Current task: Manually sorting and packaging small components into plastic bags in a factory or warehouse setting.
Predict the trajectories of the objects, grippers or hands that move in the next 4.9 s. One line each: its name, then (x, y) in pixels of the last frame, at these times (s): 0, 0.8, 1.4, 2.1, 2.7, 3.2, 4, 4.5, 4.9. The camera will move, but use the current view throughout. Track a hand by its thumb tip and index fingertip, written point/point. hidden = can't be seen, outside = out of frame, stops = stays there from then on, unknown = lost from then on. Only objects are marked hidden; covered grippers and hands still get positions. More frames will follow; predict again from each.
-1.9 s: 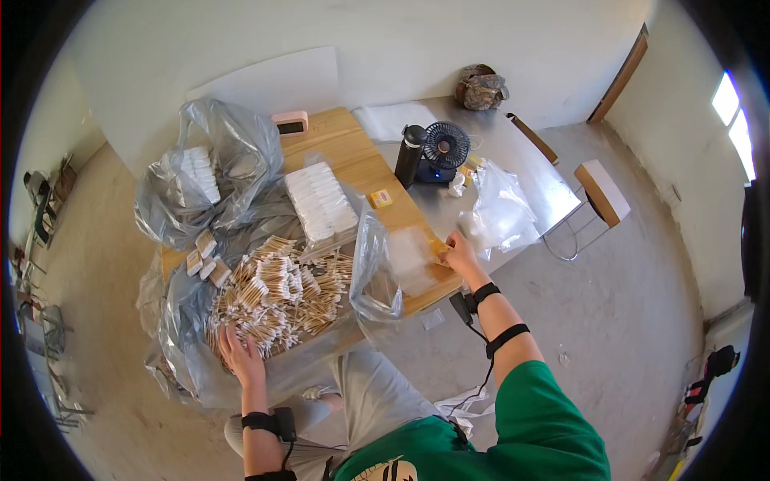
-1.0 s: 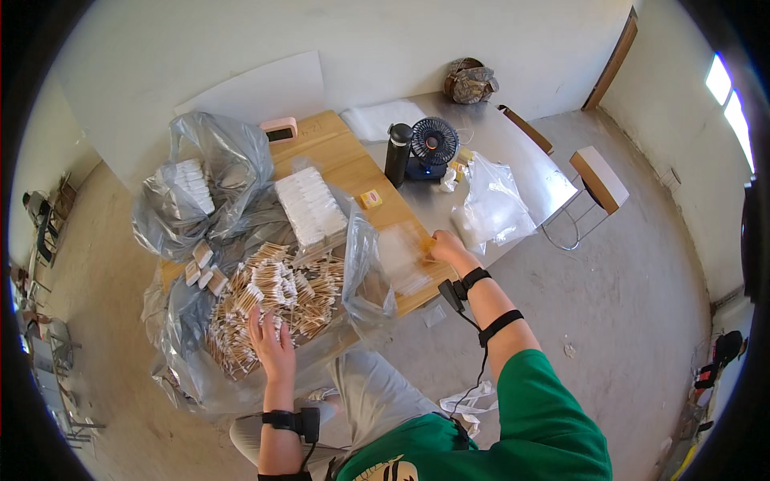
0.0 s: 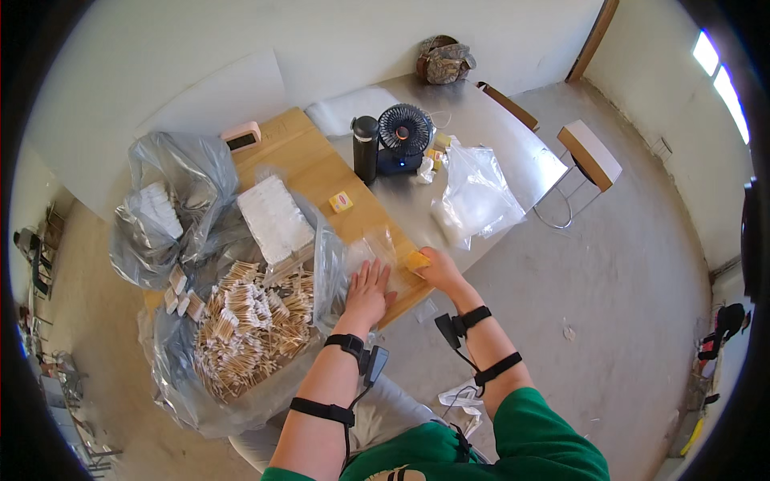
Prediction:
small stack of yellow labels: (416, 261) (421, 273) (421, 276) (396, 267) (348, 200) (353, 197) hidden hidden hidden
left hand: (394, 295)/(387, 266) (411, 291)/(406, 254) (408, 293)/(410, 260) (373, 280)/(374, 273) (224, 375)/(217, 367) (238, 343)/(221, 328) (227, 345)/(212, 332) (233, 350)/(214, 338) (238, 353)/(220, 343)
right hand: (415, 271)/(413, 257) (424, 281)/(426, 266) (423, 280)/(425, 270) (401, 258)/(404, 255) (348, 195)/(353, 187) (352, 190)/(353, 177) (255, 294)/(246, 279) (271, 325)/(253, 305) (278, 325)/(267, 300)

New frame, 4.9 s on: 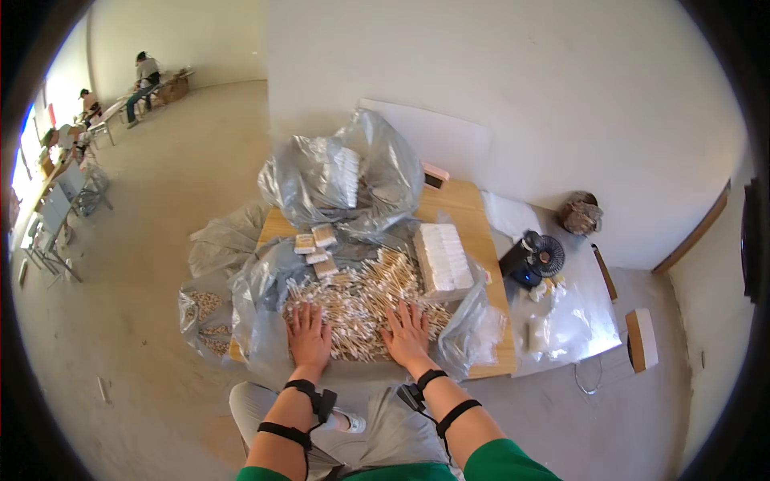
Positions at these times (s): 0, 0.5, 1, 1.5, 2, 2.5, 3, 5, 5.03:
right hand: (385, 330)/(391, 307) (399, 328)/(402, 306) (403, 324)/(406, 303) (405, 326)/(407, 305) (399, 325)/(402, 305) stops

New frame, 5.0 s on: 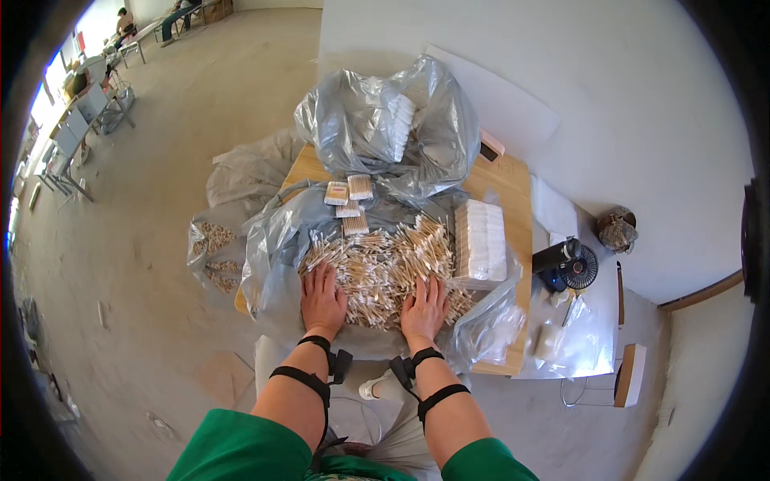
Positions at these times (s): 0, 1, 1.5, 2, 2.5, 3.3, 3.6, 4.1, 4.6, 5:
small clear swab pouch: (355, 224) (355, 224) (355, 224) (355, 224) (368, 221) (421, 301) (407, 325) (393, 332) stops
left hand: (339, 290)/(332, 268) (337, 290)/(330, 270) (339, 289)/(332, 268) (345, 289)/(337, 269) (346, 287)/(339, 267) (367, 275)/(361, 276) (401, 310)/(387, 304) (384, 315)/(381, 320) (393, 316)/(385, 321) (390, 323)/(383, 322)
right hand: (413, 296)/(421, 278) (412, 297)/(420, 278) (413, 296)/(421, 278) (374, 247)/(371, 237) (370, 229)/(373, 230) (428, 301)/(436, 282) (413, 318)/(414, 301) (408, 323)/(412, 310) (397, 328)/(397, 314) (395, 329)/(401, 317)

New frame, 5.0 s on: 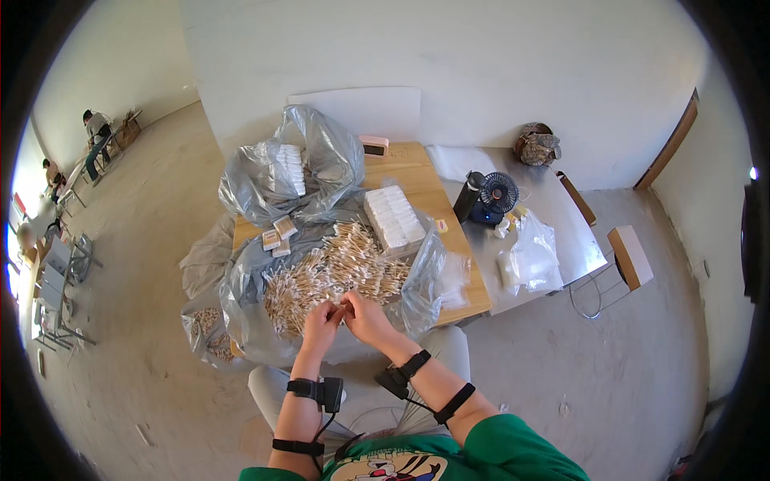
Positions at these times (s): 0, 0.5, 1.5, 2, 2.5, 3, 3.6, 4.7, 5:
small clear swab pouch: (340, 309) (339, 312) (337, 305) (332, 299) (328, 303) (308, 308) (320, 320) (401, 290) (455, 276)
single yellow label card: hidden hidden hidden (343, 302) (354, 295) (367, 281) (359, 297) (479, 291) (480, 293)
left hand: (342, 311)/(338, 313) (339, 314)/(334, 316) (339, 301)/(332, 302) (314, 285)/(314, 293) (309, 290)/(307, 306) (290, 299)/(292, 316) (297, 311)/(301, 326) (381, 275)/(381, 288) (434, 263)/(428, 271)
right hand: (347, 313)/(345, 301) (350, 310)/(349, 301) (342, 286)/(342, 287) (353, 284)/(348, 290) (363, 277)/(368, 284) (371, 280)/(381, 272) (361, 298)/(369, 291) (480, 291)/(482, 286) (464, 279)/(463, 278)

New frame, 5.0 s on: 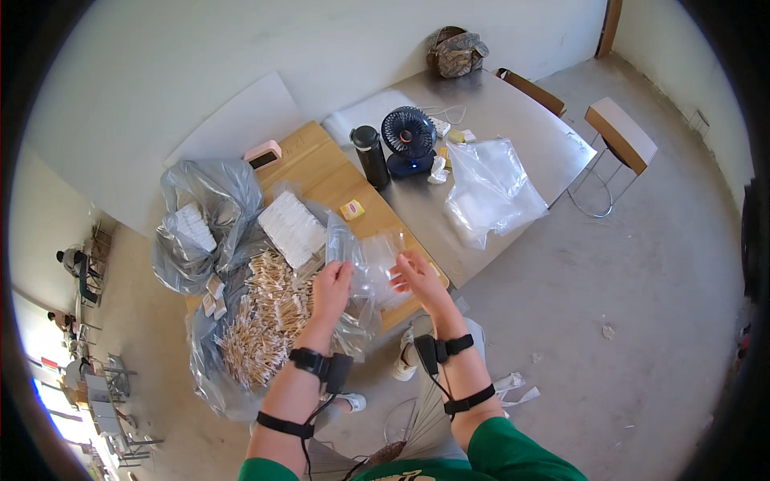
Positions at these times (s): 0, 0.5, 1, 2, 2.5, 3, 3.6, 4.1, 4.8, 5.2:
small clear swab pouch: (374, 274) (384, 254) hidden hidden hidden hidden hidden hidden hidden hidden
stack of small clear plastic bags: (385, 265) (385, 265) (377, 269) (372, 273) (363, 282) (371, 282) (372, 282) (334, 270) (371, 310) (384, 295)
left hand: (349, 264)/(351, 274) (355, 296)/(340, 272) (328, 311)/(320, 288) (373, 298)/(362, 286) (363, 291)/(333, 247) (367, 296)/(362, 269) (364, 292)/(358, 284) (318, 280)/(314, 276) (357, 303)/(359, 297) (377, 291)/(374, 287)
right hand: (399, 264)/(401, 261) (398, 258)/(404, 256) (382, 268)/(400, 235) (384, 284)/(393, 263) (388, 285)/(374, 268) (386, 286)/(379, 264) (391, 285)/(384, 263) (391, 277)/(389, 258) (391, 268)/(393, 265) (396, 274)/(396, 271)

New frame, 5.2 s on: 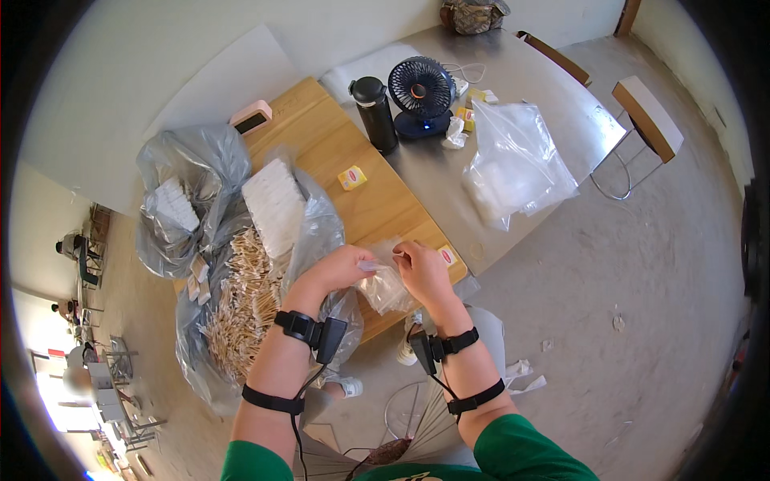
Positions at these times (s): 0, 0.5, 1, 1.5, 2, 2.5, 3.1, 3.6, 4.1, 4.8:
stack of small clear plastic bags: (384, 283) (391, 274) (392, 279) (380, 269) (367, 248) (372, 253) (375, 255) (374, 258) (375, 258) (375, 250)
left hand: (376, 276)/(373, 270) (379, 267)/(375, 232) (385, 274)/(375, 258) (367, 274)/(357, 269) (366, 255)/(354, 244) (370, 274)/(347, 242) (353, 249)/(340, 236) (343, 244)/(355, 241) (382, 282)/(346, 243) (357, 276)/(349, 244)
right hand: (399, 256)/(399, 253) (433, 233)/(435, 224) (433, 232)/(439, 217) (406, 250)/(400, 246) (390, 254)/(396, 225) (385, 262)/(391, 234) (385, 265)/(388, 236) (383, 268)/(386, 239) (387, 259)/(390, 242) (392, 263)/(392, 230)

